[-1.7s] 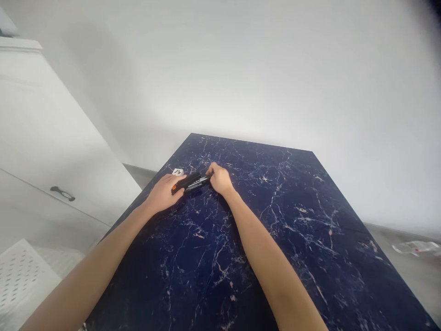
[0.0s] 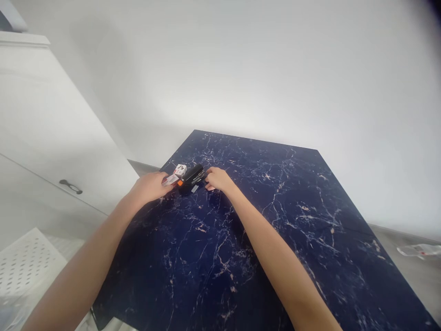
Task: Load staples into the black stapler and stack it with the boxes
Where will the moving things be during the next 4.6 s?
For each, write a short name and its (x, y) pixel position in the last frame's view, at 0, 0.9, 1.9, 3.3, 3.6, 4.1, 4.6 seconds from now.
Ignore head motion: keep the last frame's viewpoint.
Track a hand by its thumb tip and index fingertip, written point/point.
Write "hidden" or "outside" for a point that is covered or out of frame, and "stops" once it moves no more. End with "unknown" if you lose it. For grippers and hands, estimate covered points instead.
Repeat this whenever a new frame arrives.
red and white staple box: hidden (199, 181) (197, 173) stops
left hand: (177, 184)/(169, 182) (178, 171)/(179, 162) (182, 179)/(183, 185) (255, 222)/(236, 231) stops
right hand: (205, 178)/(203, 173) (207, 167)/(208, 161) (209, 167)/(208, 176) (250, 227)/(268, 238) stops

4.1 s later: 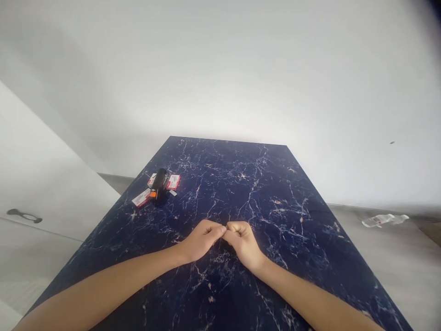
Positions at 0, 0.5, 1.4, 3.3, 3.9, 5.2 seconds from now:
black stapler with orange button: (160, 185) (160, 185) (160, 185) hidden (199, 217) (219, 221)
white box with a dark picture: (152, 179) (152, 179) (152, 179) hidden (200, 201) (205, 206)
red and white staple box: (173, 182) (173, 182) (173, 182) hidden (221, 217) (236, 211)
silver strip of staples: (173, 192) (173, 192) (173, 192) (173, 192) (205, 226) hidden
right hand: (223, 233)/(241, 241) (223, 232)/(240, 241) (221, 231)/(241, 240) (211, 228)/(231, 237) (223, 221)/(225, 226) (233, 225)/(230, 207)

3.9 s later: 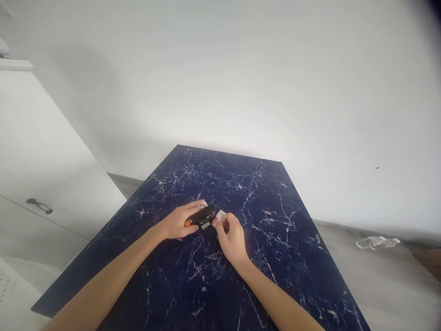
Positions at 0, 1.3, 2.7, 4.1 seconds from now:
black stapler with orange button: (201, 217) (217, 222) (216, 218) (214, 232)
red and white staple box: (219, 218) (232, 215) (236, 217) (236, 217)
silver strip of staples: (205, 225) hidden (234, 231) (228, 237)
left hand: (199, 224)/(209, 206) (204, 225)/(210, 215) (201, 215)/(205, 211) (209, 239)/(217, 225)
right hand: (221, 221)/(223, 226) (229, 226)/(228, 211) (239, 235)/(239, 235) (235, 241)/(227, 242)

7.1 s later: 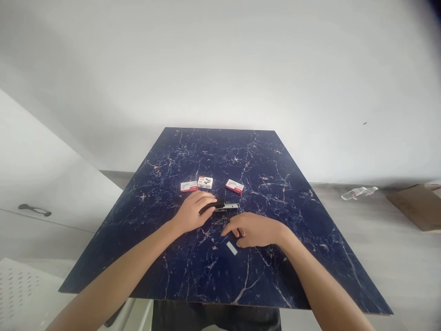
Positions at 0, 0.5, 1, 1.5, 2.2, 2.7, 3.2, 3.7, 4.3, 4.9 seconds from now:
black stapler with orange button: (216, 207) (218, 206) (220, 209) (222, 212) (213, 213) (211, 204) (223, 197) (224, 196) (228, 197) (228, 196)
red and white staple box: (189, 187) (189, 187) (189, 187) (189, 187) (189, 187) (189, 187) (194, 185) (211, 201) (214, 206) (218, 209)
red and white staple box: (234, 187) (234, 187) (234, 187) (234, 187) (234, 187) (234, 187) (234, 187) (234, 187) (234, 187) (232, 175)
silver strip of staples: (232, 248) (226, 235) (233, 213) (233, 217) (232, 219) hidden hidden hidden hidden hidden
left hand: (213, 207)/(218, 201) (213, 208)/(218, 201) (214, 212)/(220, 209) (216, 216)/(222, 213) (203, 220)/(210, 202) (204, 214)/(208, 199) (204, 195)/(207, 188) (212, 209)/(217, 199) (216, 216)/(220, 198) (221, 219)/(225, 198)
right hand: (237, 243)/(221, 239) (230, 237)/(229, 236) (241, 216)/(239, 214) (242, 218)/(239, 218) (240, 228)/(245, 227) (227, 224)/(229, 222) (236, 207)/(236, 208) (237, 200)/(234, 198) (234, 194)/(230, 182) (233, 183)/(229, 170)

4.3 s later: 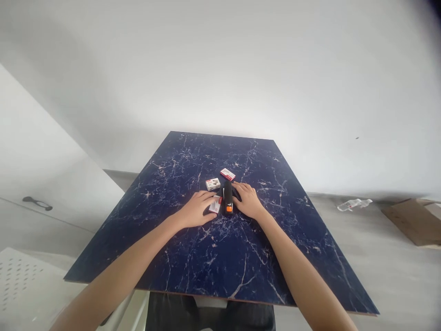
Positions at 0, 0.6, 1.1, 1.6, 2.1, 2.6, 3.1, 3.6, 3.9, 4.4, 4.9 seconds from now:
black stapler with orange button: (228, 198) (229, 197) (229, 197) (229, 197) (229, 197) (229, 197) (230, 200) (231, 200) (230, 199) (241, 194) (303, 184)
red and white staple box: (215, 205) (219, 208) (219, 210) (220, 208) (220, 215) (221, 215) (221, 215) (221, 215) (219, 213) (230, 206) (288, 196)
white box with a dark picture: (213, 184) (213, 184) (213, 184) (213, 184) (213, 184) (213, 184) (213, 184) (220, 190) (220, 191) (230, 187) (288, 182)
red and white staple box: (227, 175) (232, 178) (233, 182) (239, 181) (219, 204) (220, 206) (220, 205) (220, 205) (219, 204) (230, 198) (291, 189)
left hand: (216, 215)/(221, 199) (221, 218)/(225, 199) (219, 218)/(225, 202) (219, 217)/(220, 195) (217, 213)/(221, 196) (221, 218)/(224, 199) (223, 216)/(223, 192) (217, 194)/(220, 191) (220, 216)/(222, 192) (232, 214)/(233, 185) (297, 208)/(292, 177)
right hand: (234, 196)/(231, 185) (233, 186)/(230, 173) (230, 186)/(229, 178) (236, 188)/(241, 177) (233, 203)/(231, 188) (233, 214)/(232, 202) (232, 216)/(238, 212) (232, 214)/(238, 212) (231, 213)/(235, 211) (240, 205)/(243, 186) (302, 188)/(306, 186)

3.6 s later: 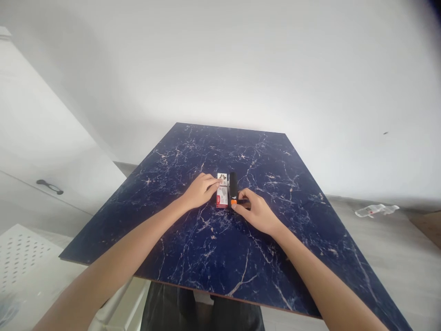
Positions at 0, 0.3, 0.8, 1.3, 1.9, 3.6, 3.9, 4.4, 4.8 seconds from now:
black stapler with orange button: (234, 189) (233, 188) (246, 184) (319, 177) (318, 186) stops
red and white staple box: (222, 205) (221, 202) (233, 197) (304, 190) (303, 195) stops
white box with a dark picture: (223, 178) (223, 180) (234, 177) (304, 175) (296, 175) stops
red and white staple box: (222, 195) (221, 194) (234, 189) (307, 183) (304, 187) stops
left hand: (219, 183)/(223, 180) (221, 206)/(225, 182) (234, 205)/(238, 175) (310, 204)/(306, 169) (247, 190)/(253, 174) (228, 186)/(221, 167) (230, 188)/(231, 170) (228, 191)/(233, 177) (227, 190)/(235, 179)
right hand: (234, 203)/(241, 203) (234, 203)/(238, 201) (244, 195)/(248, 176) (317, 182)/(322, 180) (227, 196)/(224, 178) (214, 191)/(209, 182) unknown

